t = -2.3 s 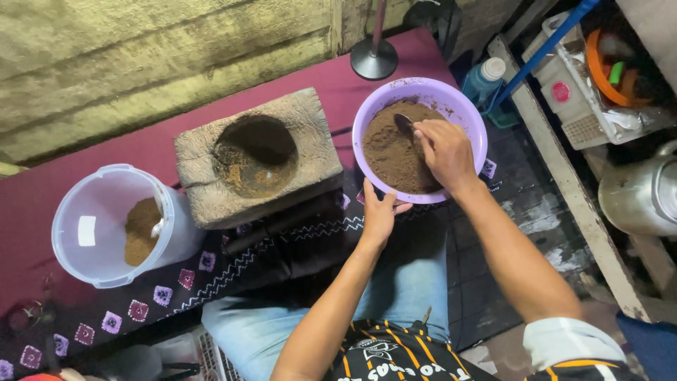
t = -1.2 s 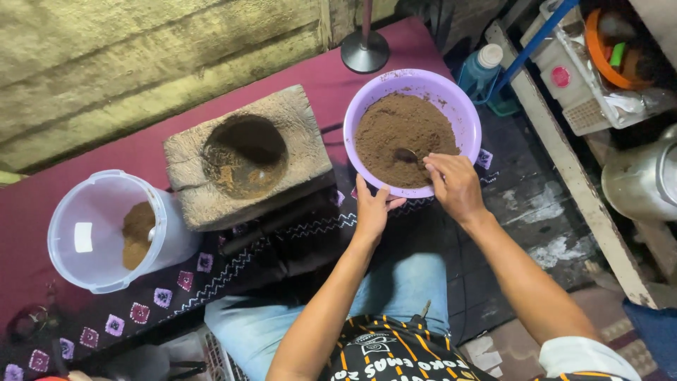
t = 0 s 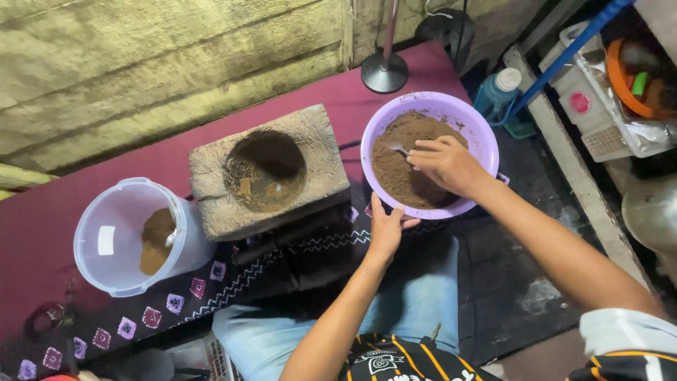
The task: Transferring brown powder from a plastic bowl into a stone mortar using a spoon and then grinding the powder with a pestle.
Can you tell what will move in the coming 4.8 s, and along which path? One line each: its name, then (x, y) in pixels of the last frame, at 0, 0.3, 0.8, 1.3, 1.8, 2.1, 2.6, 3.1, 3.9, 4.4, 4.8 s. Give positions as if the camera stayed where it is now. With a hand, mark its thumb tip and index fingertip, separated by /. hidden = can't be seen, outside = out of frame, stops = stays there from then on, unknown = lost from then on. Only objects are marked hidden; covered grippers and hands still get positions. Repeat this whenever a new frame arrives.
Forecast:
metal spoon: (405, 152) (447, 133) (413, 179) (428, 167) (453, 123) (410, 139) (405, 164) (447, 153) (423, 166) (449, 180) (438, 190)
right hand: (418, 165)/(409, 164) (457, 142)/(455, 140) (419, 187)/(416, 181) (435, 176)/(433, 172) (462, 119)/(462, 120) (420, 149)/(414, 148) (415, 169)/(413, 169) (458, 161)/(455, 159) (433, 175)/(431, 172) (463, 188)/(459, 186) (450, 194)/(446, 190)

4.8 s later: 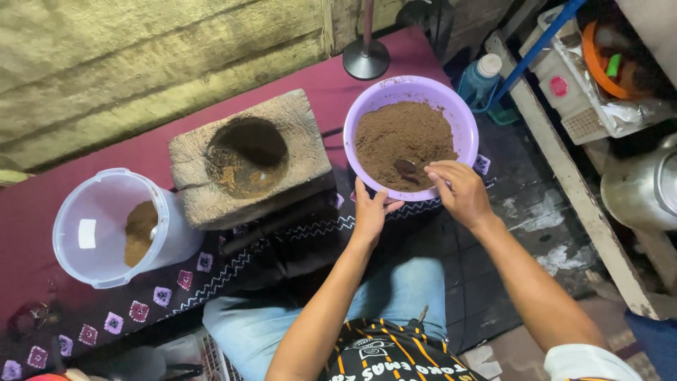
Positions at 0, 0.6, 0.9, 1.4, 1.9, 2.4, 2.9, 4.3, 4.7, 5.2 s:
metal spoon: (419, 170) (402, 189) (390, 156) (441, 146) (422, 168) (424, 150) (410, 169) (401, 132) (395, 167) (413, 146)
right hand: (430, 174)/(427, 171) (410, 199)/(407, 194) (398, 163)/(396, 160) (451, 151)/(450, 151) (426, 174)/(426, 171) (424, 156)/(425, 146) (416, 174)/(415, 170) (408, 143)/(404, 138) (401, 177)/(399, 174) (419, 155)/(417, 151)

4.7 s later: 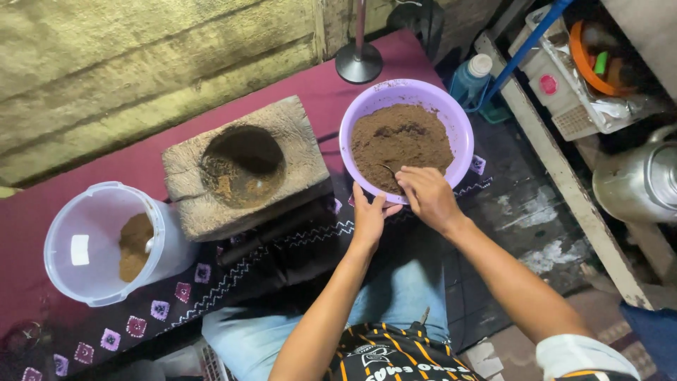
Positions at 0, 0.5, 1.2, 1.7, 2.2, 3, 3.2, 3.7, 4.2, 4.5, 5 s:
metal spoon: (392, 173) (410, 151) (412, 160) (445, 173) (396, 141) (422, 164) (411, 186) (438, 170) (408, 161) (436, 149) (413, 110)
left hand: (383, 192)/(353, 178) (385, 195)/(354, 180) (386, 198)/(355, 182) (384, 195)/(354, 179) (384, 195)/(354, 179) (383, 195)/(353, 182) (382, 198)/(355, 180) (380, 203)/(354, 177) (372, 157)/(365, 128) (357, 158)/(347, 128) (350, 156)/(339, 132)
right hand: (400, 183)/(397, 180) (416, 160)/(414, 156) (418, 166)/(415, 164) (459, 168)/(457, 169) (400, 148)/(398, 145) (431, 169)/(428, 166) (421, 196)/(418, 193) (454, 171)/(448, 173) (415, 164)/(411, 164) (438, 159)/(432, 159) (416, 111)/(414, 112)

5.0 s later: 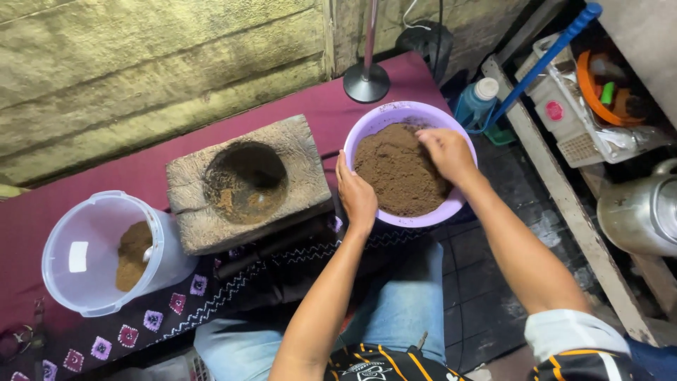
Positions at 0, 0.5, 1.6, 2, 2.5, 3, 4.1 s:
metal spoon: (417, 133) (451, 176) (398, 157) (387, 184) (400, 195) (423, 180) (435, 170)
left hand: (352, 176)/(342, 152) (349, 175)/(338, 153) (344, 170)/(345, 158) (344, 172)/(346, 160) (345, 171)/(346, 158) (345, 177)/(333, 168) (379, 177)/(367, 154)
right hand: (421, 135)/(418, 135) (456, 175)/(457, 178) (406, 162)/(403, 160) (400, 200)/(396, 196) (416, 209)/(412, 205) (433, 193)/(429, 190) (450, 169)/(440, 170)

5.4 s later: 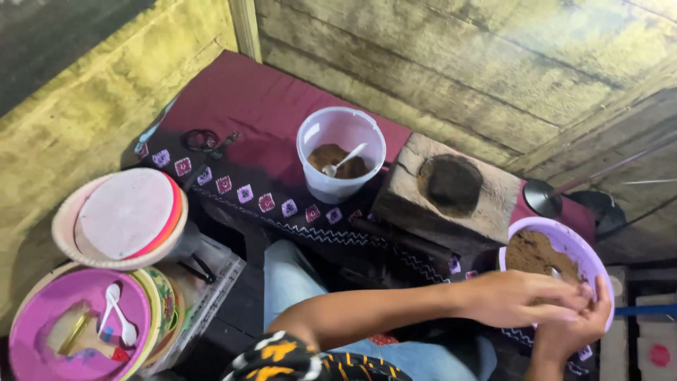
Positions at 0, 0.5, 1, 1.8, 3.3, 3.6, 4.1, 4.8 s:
metal spoon: (344, 161) (344, 161) (339, 162) (328, 137) (382, 129) (458, 157) (448, 183) (360, 139)
left hand: (566, 316)/(579, 304) (330, 144)/(337, 136) (313, 114)/(315, 110) (311, 112)/(316, 107) (354, 92)/(359, 100) (419, 117)/(426, 130) (447, 148)/(455, 142) (336, 85)/(347, 84)
right hand: (588, 291)/(599, 277) (460, 171)/(457, 168) (358, 154)/(361, 158) (328, 136)/(329, 138) (396, 117)/(392, 125) (481, 146)/(472, 148) (456, 192)/(452, 190) (367, 139)/(366, 139)

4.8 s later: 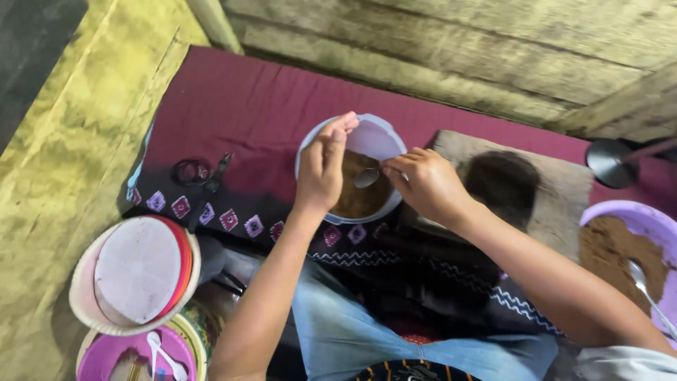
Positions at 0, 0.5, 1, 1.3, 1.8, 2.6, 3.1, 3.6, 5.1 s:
metal spoon: (381, 171) (354, 179) (356, 168) (369, 153) (466, 155) (538, 187) (387, 171) (353, 167) (434, 151)
left hand: (339, 129)/(354, 113) (317, 132)/(336, 116) (288, 133)/(313, 119) (294, 137)/(315, 132) (390, 142)/(414, 145) (488, 145)/(488, 128) (350, 137)/(359, 133) (333, 135)/(343, 128) (387, 129)/(406, 148)
right hand: (391, 171)/(388, 168) (359, 179)/(363, 179) (361, 154)/(362, 158) (381, 134)/(379, 143) (498, 135)/(489, 136) (546, 202)/(540, 192) (404, 169)/(400, 165) (353, 176)/(361, 176) (461, 134)/(454, 139)

